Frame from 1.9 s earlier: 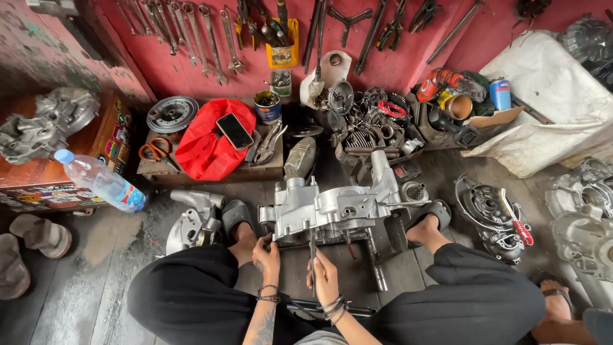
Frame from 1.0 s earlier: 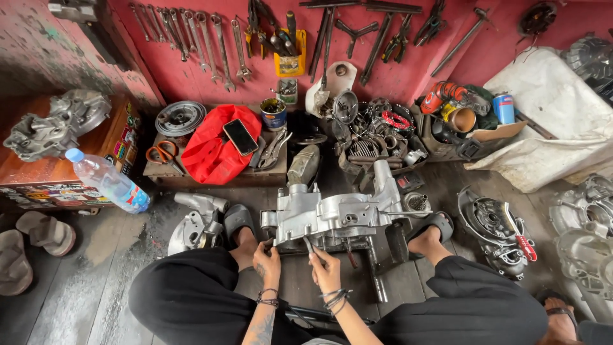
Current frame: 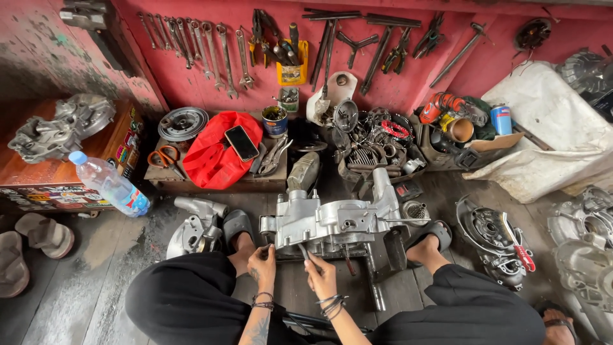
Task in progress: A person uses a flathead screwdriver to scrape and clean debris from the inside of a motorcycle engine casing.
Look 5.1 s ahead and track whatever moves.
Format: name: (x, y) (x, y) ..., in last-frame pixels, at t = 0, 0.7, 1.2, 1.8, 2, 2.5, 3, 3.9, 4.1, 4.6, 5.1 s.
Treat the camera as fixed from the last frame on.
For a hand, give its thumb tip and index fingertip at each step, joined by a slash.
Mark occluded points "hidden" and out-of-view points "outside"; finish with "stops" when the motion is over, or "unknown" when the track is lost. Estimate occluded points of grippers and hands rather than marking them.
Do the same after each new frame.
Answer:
flat metal screwdriver-like scraper: (315, 266) (311, 268) (303, 278) (317, 267) (308, 275) (323, 270) (337, 299) (288, 254) (286, 251) (288, 249) (288, 239)
left hand: (272, 246)/(270, 248) (272, 245)/(270, 246) (270, 246)/(271, 243) (272, 246)/(272, 243) (273, 245)/(270, 239) (275, 245)/(269, 240) (278, 259)/(266, 244) (298, 247)/(303, 228) (295, 239)/(297, 223) (296, 239)/(298, 221) (304, 231)/(312, 218)
right hand: (306, 262)/(306, 251) (301, 263)/(301, 249) (295, 275)/(291, 263) (316, 268)/(314, 256) (305, 276)/(299, 259) (317, 266)/(311, 253) (334, 291)/(325, 282) (328, 312)/(332, 277) (340, 300)/(339, 274) (391, 209)/(392, 198) (386, 211)/(379, 209)

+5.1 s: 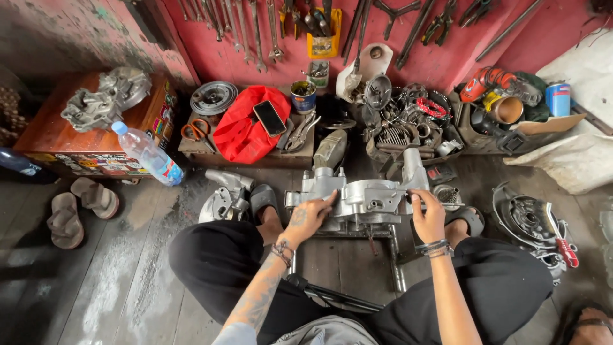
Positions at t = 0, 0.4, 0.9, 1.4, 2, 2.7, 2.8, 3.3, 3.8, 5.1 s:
flat metal screwdriver-like scraper: (311, 215) (302, 209) (300, 205) (301, 197) (305, 202) (327, 236) (326, 234) (331, 229) (333, 230) (300, 224)
left hand: (328, 209)/(337, 197) (322, 205)/(328, 200) (322, 206)/(323, 204) (324, 201)/(324, 199) (324, 202)/(325, 198) (336, 217)/(337, 205) (334, 214)/(335, 205) (336, 210)/(335, 198) (338, 212)/(337, 199) (307, 208)/(308, 197)

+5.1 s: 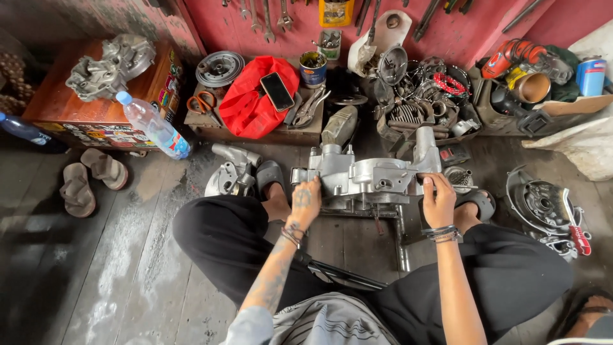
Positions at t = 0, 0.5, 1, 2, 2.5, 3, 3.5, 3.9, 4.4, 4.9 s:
flat metal screwdriver-like scraper: (308, 203) (320, 202) (301, 217) (353, 221) (342, 197) (343, 193) (344, 187) (348, 183) (353, 194) (336, 205)
left hand: (316, 188)/(317, 177) (333, 188)/(335, 180) (306, 203)/(306, 192) (356, 196)/(354, 187) (354, 188)/(356, 168) (349, 184)/(351, 169) (351, 179)/(353, 165) (356, 176)/(357, 165) (361, 183)/(364, 166) (345, 197)/(348, 180)

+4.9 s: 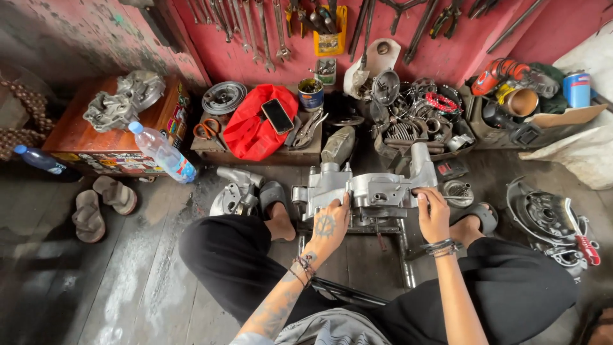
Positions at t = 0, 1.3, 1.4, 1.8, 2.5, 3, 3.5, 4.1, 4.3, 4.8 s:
flat metal screwdriver-like scraper: (336, 220) (343, 256) (338, 256) (327, 259) (322, 261) (362, 250) (412, 238) (411, 232) (411, 248) (411, 256)
left hand: (345, 212)/(347, 195) (357, 254)/(359, 244) (349, 252)/(348, 244) (337, 251)/(334, 251) (334, 249)/(334, 244) (364, 244)/(370, 242) (366, 216)/(363, 194) (366, 226)/(361, 200) (346, 208)/(350, 201) (353, 176)/(361, 170)
right hand: (420, 193)/(411, 193) (423, 196)/(414, 196) (425, 197)/(420, 190) (361, 223)/(371, 192) (373, 238)/(376, 238) (361, 270)/(364, 252) (409, 234)/(414, 213) (406, 227)/(409, 209) (407, 250)/(407, 229) (406, 258)/(405, 239)

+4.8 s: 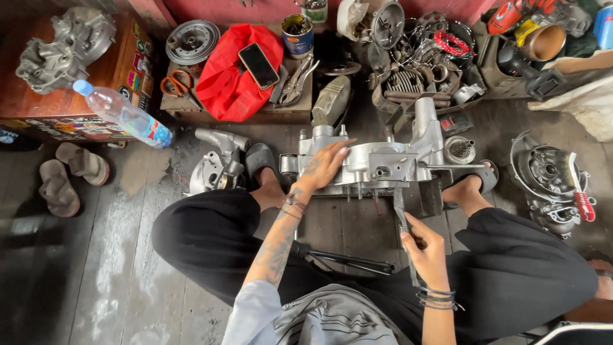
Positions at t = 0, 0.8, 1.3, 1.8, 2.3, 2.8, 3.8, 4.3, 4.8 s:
flat metal screwdriver-like scraper: (407, 235) (389, 241) (383, 242) (376, 243) (371, 239) (322, 210) (321, 211) (332, 206) (335, 205)
left hand: (344, 150)/(353, 141) (332, 191)/(307, 167) (338, 202)/(326, 165) (309, 202)/(302, 175) (299, 203)/(296, 181) (315, 195)/(302, 180) (313, 195)/(301, 176) (308, 199)/(299, 177) (310, 200)/(300, 177)
right hand: (403, 237)/(402, 216) (386, 244)/(384, 225) (380, 245)/(377, 225) (373, 244)/(369, 227) (368, 241)/(367, 225) (316, 208)/(314, 196) (317, 208)/(313, 197) (326, 201)/(324, 193) (330, 200)/(329, 193)

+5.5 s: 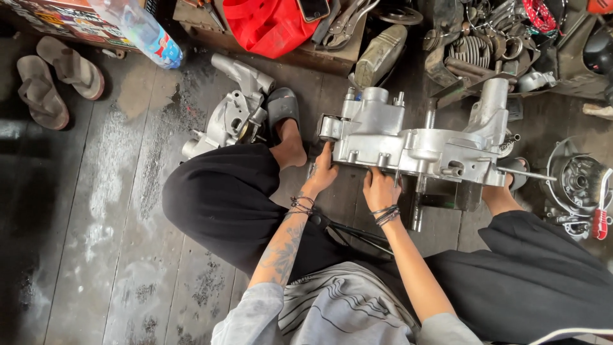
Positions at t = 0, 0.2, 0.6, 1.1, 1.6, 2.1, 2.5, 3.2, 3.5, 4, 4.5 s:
flat metal screwdriver-like scraper: (374, 182) (372, 184) (374, 181) (364, 182) (359, 182) (355, 185) (352, 185) (353, 182) (351, 181) (361, 187) (366, 186)
right hand: (369, 175)/(369, 170) (365, 179)/(364, 173) (368, 172)/(368, 168) (361, 173)/(362, 166) (356, 174)/(353, 166) (351, 180)/(350, 172) (347, 179)/(344, 170) (347, 174)/(341, 166) (346, 174)/(340, 166) (354, 184)/(354, 176) (361, 185)/(359, 174)

